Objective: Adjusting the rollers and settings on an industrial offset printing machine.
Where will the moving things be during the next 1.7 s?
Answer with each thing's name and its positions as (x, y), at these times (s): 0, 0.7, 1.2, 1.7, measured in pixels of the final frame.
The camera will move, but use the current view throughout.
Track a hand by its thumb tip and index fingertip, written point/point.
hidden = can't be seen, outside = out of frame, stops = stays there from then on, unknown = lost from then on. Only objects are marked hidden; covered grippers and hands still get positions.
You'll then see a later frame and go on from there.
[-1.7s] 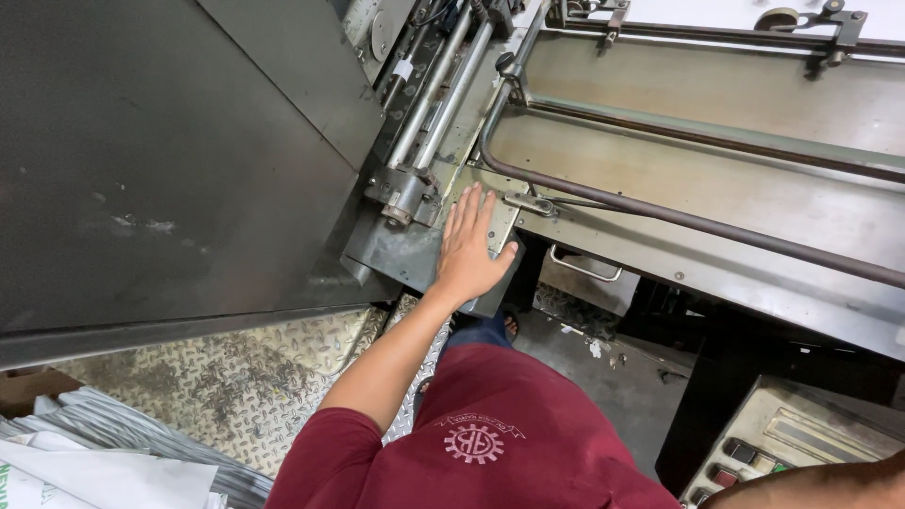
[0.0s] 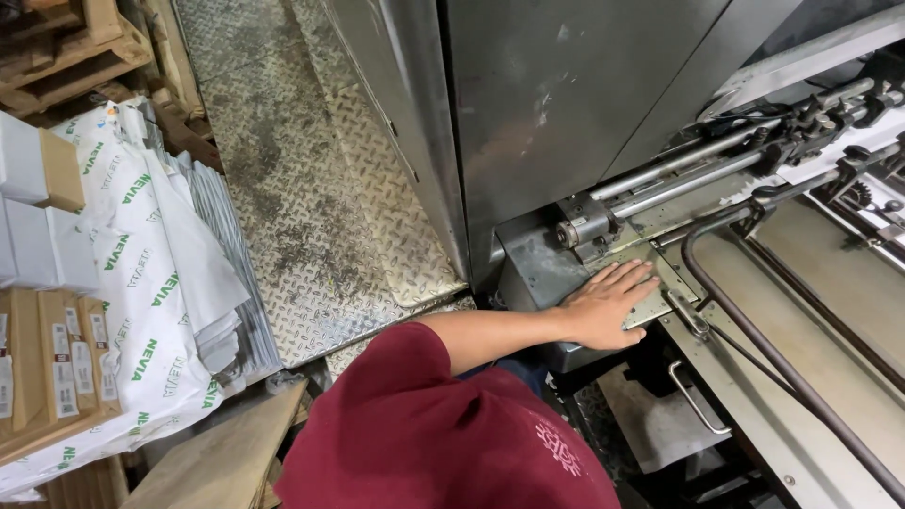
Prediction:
left hand: (640, 334)/(654, 279) (642, 321)/(657, 267) (647, 319)/(671, 266) (643, 320)/(663, 266)

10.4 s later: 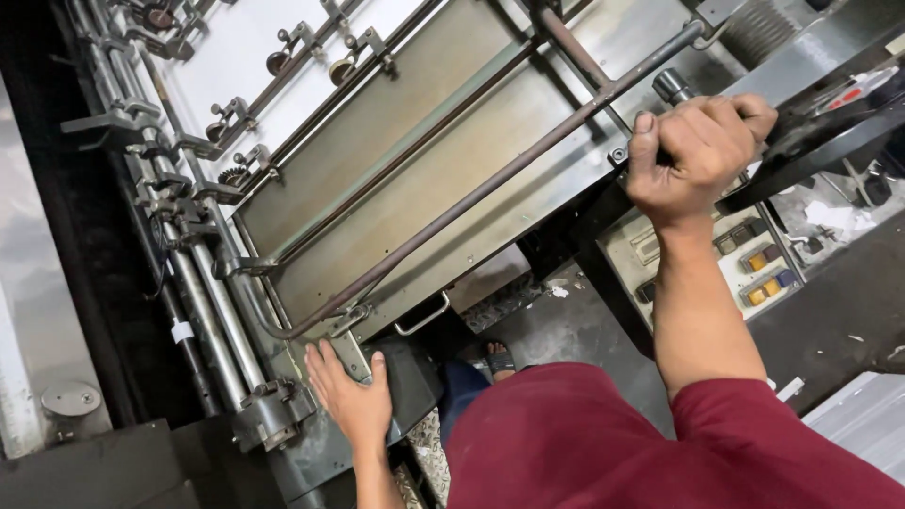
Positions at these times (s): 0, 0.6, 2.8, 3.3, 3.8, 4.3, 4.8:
left hand: (378, 356)/(319, 340) (377, 357)/(318, 343) (377, 352)/(318, 337) (374, 350)/(313, 334) (371, 346)/(311, 329) (373, 347)/(316, 332) (377, 341)/(320, 321)

